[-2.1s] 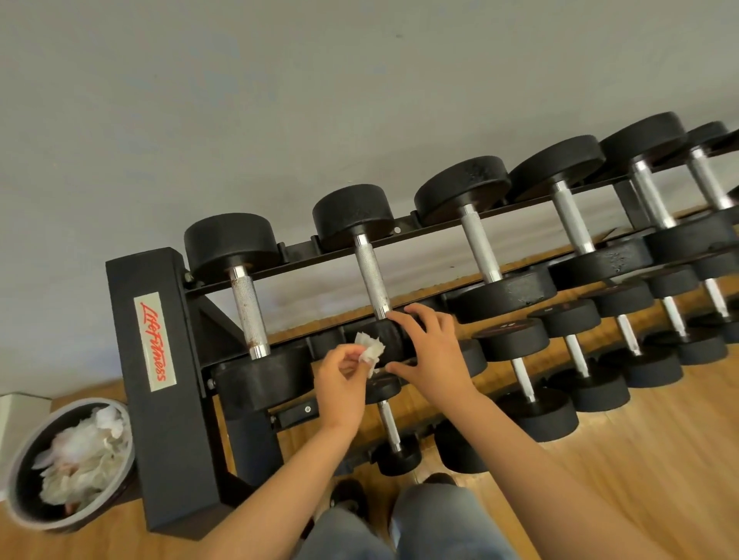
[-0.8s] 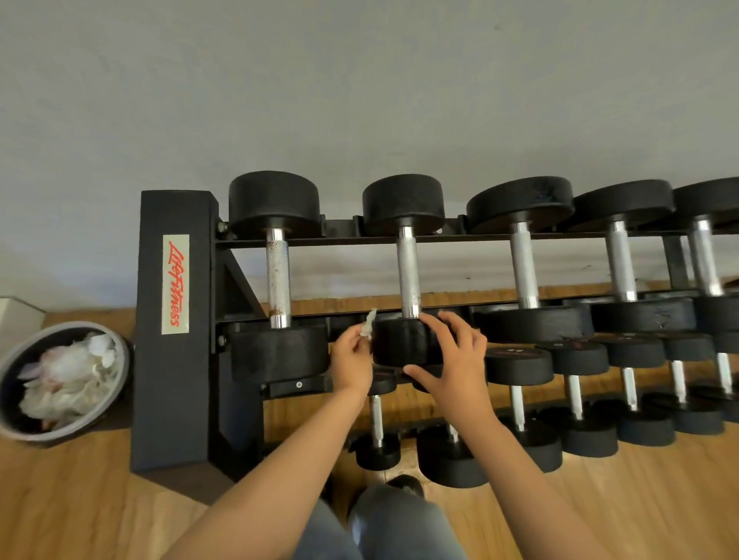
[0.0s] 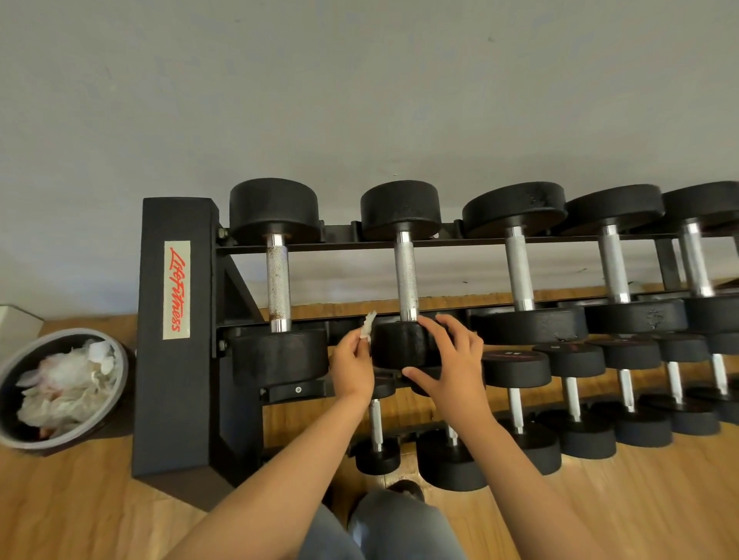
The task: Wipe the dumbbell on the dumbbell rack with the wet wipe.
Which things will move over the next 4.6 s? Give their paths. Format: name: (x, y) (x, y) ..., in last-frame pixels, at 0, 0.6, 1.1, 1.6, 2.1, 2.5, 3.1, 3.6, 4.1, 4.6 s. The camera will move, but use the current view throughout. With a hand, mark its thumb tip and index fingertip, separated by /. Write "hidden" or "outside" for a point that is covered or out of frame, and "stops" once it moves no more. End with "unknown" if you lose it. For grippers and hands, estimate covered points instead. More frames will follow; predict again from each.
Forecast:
crumpled white wet wipe: (367, 327) (397, 339) (426, 344) (448, 341) (562, 316) (574, 325) (578, 312) (574, 326) (564, 306) (562, 314)
left hand: (365, 337)/(373, 328) (394, 351)/(396, 341) (415, 354)/(426, 345) (439, 351)/(446, 339) (553, 326)/(556, 314) (577, 336)/(573, 325) (577, 319)/(578, 311) (579, 331)/(581, 313) (567, 312)/(567, 300) (562, 322)/(565, 308)
right hand: (406, 367)/(423, 315) (405, 368)/(422, 317) (422, 363)/(446, 312) (481, 348)/(485, 313) (583, 315)/(576, 299) (590, 314)/(575, 303) (580, 317)/(570, 307) (573, 322)/(570, 303) (579, 323)/(572, 302) (572, 326)/(569, 302)

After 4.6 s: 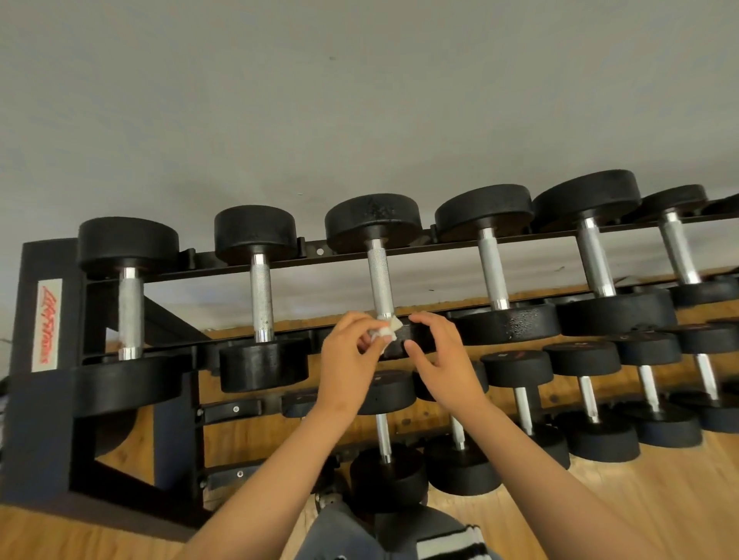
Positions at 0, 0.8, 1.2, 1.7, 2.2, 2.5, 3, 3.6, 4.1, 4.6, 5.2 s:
crumpled white wet wipe: (388, 329) (358, 340) (348, 342) (341, 351) (336, 334) (337, 343) (338, 339) (336, 344) (353, 345) (416, 336) (421, 340)
left hand: (389, 337)/(391, 323) (362, 347)/(360, 337) (349, 347)/(348, 334) (341, 352)/(341, 344) (334, 338)/(337, 330) (334, 347)/(336, 336) (334, 346)/(340, 333) (333, 348)/(334, 336) (354, 348)/(352, 334) (424, 340)/(421, 331) (408, 306)/(412, 306)
right hand: (405, 341)/(408, 315) (403, 344)/(408, 313) (402, 344)/(409, 314) (403, 345)/(408, 314) (403, 345)/(408, 314) (404, 345)/(408, 315) (403, 345)/(407, 315) (403, 345)/(409, 314) (403, 346)/(409, 314) (412, 362)/(419, 327) (425, 348)/(424, 327)

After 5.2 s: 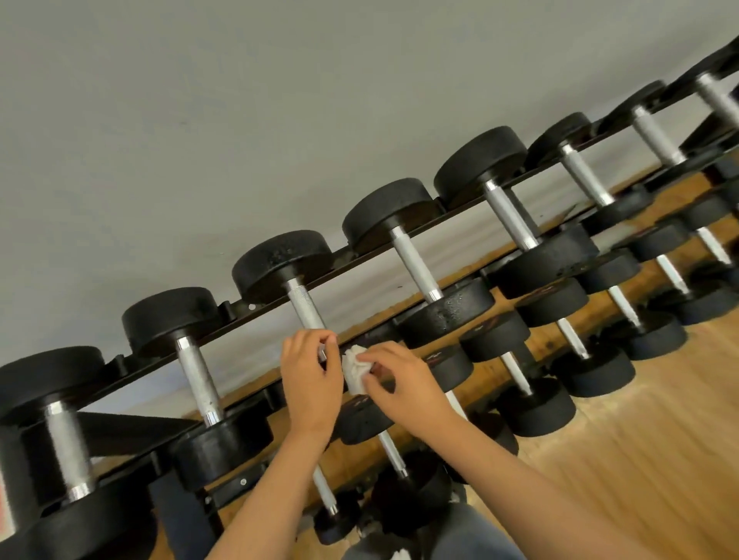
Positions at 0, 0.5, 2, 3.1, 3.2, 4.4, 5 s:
crumpled white wet wipe: (356, 368) (383, 361) (383, 341) (380, 332) (383, 336) stops
left hand: (333, 338)/(338, 337) (327, 335)/(322, 329) (326, 338)/(328, 337) stops
right hand: (362, 374)/(355, 354) (385, 366)/(378, 354) (388, 354)/(384, 334) (372, 354)/(381, 329) (375, 361)/(383, 335) (361, 391)/(374, 337) (361, 397)/(378, 342)

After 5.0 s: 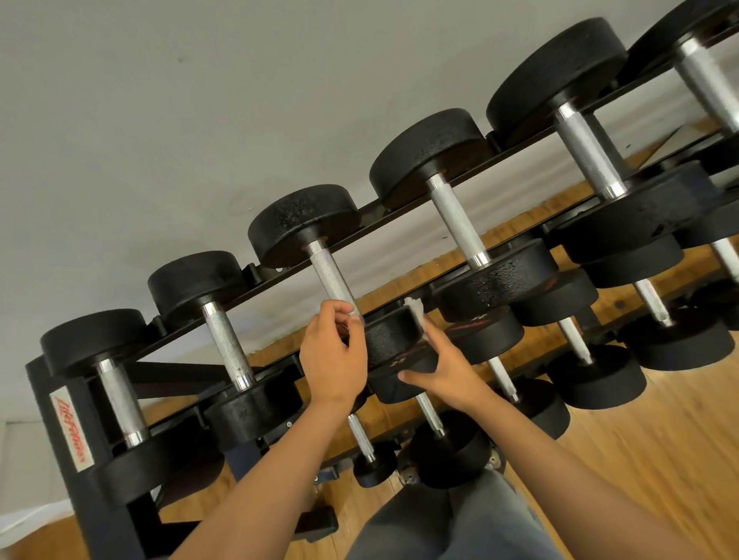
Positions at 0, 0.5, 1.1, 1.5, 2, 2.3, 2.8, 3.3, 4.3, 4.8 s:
crumpled white wet wipe: (416, 309) (414, 311) (420, 330) (413, 326) (383, 323) (348, 318) (348, 313) (352, 322) (350, 318) (353, 324)
left hand: (352, 313)/(354, 311) (350, 314)/(354, 311) (351, 314)/(353, 314) (354, 313)/(356, 316) (323, 311)/(327, 307) (306, 321)/(311, 317) (315, 316)/(323, 316) (316, 316)/(327, 317) (321, 317)/(330, 320) (313, 322)/(315, 326)
right hand: (389, 375)/(411, 312) (389, 370)/(403, 315) (415, 359)/(419, 321) (414, 347)/(410, 318) (389, 338)/(376, 319) (349, 319)/(347, 313) (351, 316)/(355, 309) (354, 323)/(354, 317) (355, 323)/(357, 318) (350, 326)/(353, 318)

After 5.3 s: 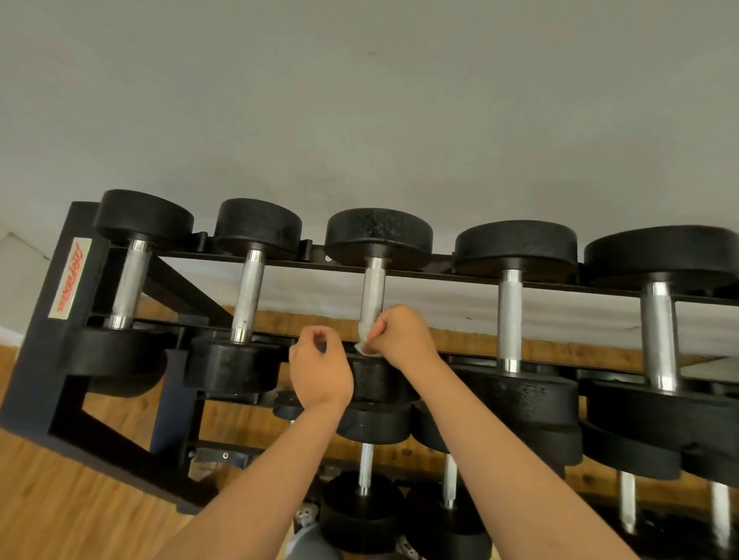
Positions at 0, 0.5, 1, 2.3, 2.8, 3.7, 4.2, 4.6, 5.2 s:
crumpled white wet wipe: (366, 346) (370, 347) (380, 342) (378, 346) (384, 346) (382, 331) (383, 330) (386, 306) (385, 325)
right hand: (362, 340)/(371, 334) (368, 347)/(375, 345) (375, 349)/(376, 344) (370, 343)/(376, 343) (377, 347)/(382, 343) (373, 324)/(380, 323) (375, 323)/(379, 320) (380, 305)/(382, 293) (382, 328)/(376, 318)

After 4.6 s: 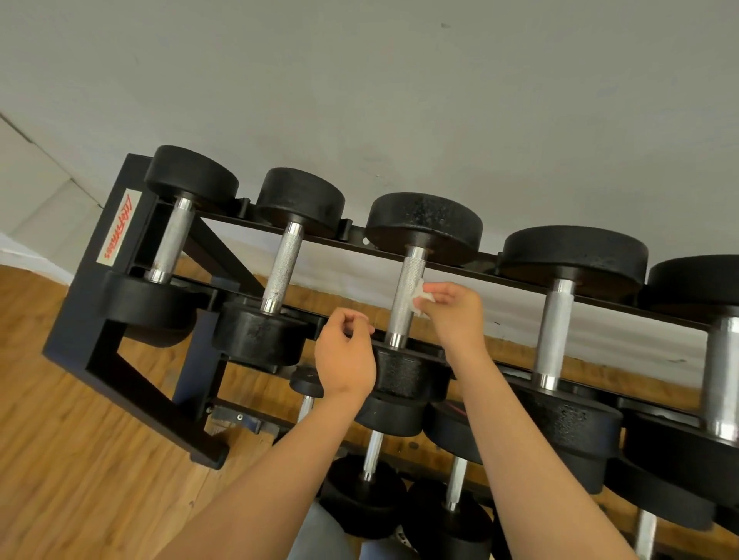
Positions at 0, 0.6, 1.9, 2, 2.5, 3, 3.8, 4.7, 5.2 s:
crumpled white wet wipe: (421, 299) (417, 318) (424, 283) (418, 297) (426, 262) (423, 265) (410, 287) (403, 325) (410, 293)
left hand: (357, 320)/(370, 321) (358, 318)/(371, 321) (365, 320)/(377, 326) (365, 319)/(378, 326) (367, 321)/(381, 327) (366, 321)/(381, 326) (369, 320)/(380, 324) (373, 319)/(379, 325) (378, 324)/(377, 313)
right hand: (415, 297)/(420, 285) (414, 320)/(409, 309) (419, 281)/(424, 272) (411, 293)/(419, 287) (423, 255)/(431, 254) (416, 264)/(423, 265) (403, 279)/(412, 283) (394, 326)/(410, 324) (398, 288)/(413, 290)

